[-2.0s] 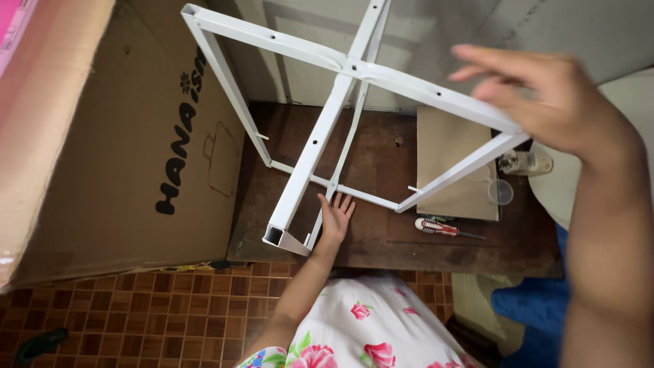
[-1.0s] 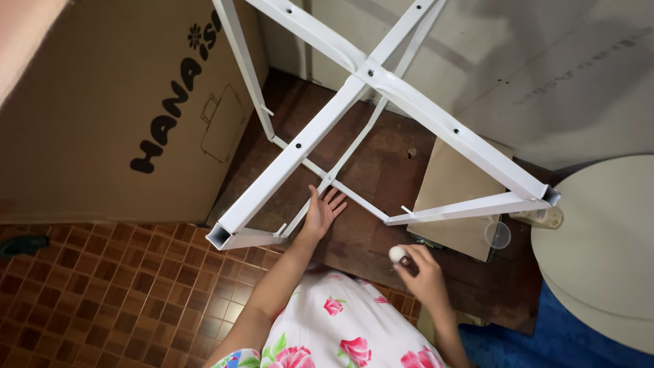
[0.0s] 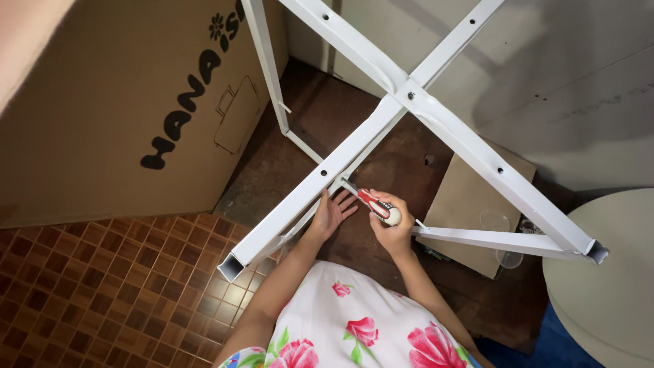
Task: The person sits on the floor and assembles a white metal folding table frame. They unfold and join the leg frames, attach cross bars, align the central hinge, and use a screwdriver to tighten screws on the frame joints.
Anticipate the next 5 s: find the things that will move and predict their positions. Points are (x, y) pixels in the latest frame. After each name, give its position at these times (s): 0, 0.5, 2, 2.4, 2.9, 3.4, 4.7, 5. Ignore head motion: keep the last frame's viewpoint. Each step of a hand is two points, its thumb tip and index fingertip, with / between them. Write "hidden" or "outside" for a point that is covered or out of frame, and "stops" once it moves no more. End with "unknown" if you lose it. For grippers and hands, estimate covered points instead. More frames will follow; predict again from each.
red and white screwdriver: (373, 203) (370, 204) (350, 171) (348, 170) stops
right hand: (371, 211)/(382, 198) (367, 211)/(378, 198) (349, 172)/(348, 157) (355, 168)/(346, 153) (354, 165)/(348, 150) (352, 167)/(346, 152) stops

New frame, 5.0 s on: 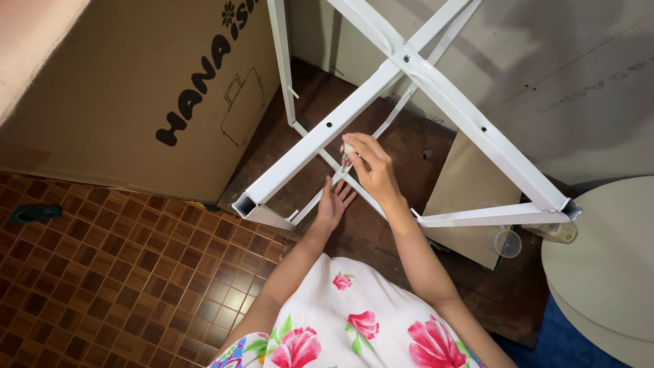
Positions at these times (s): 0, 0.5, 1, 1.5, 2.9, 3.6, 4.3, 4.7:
right hand: (349, 154)/(344, 139) (353, 152)/(346, 135) (340, 152)/(358, 145) (335, 155)/(331, 136) (339, 153)/(345, 132) (344, 158)/(339, 139) (339, 163)/(346, 134) (339, 159)/(341, 133)

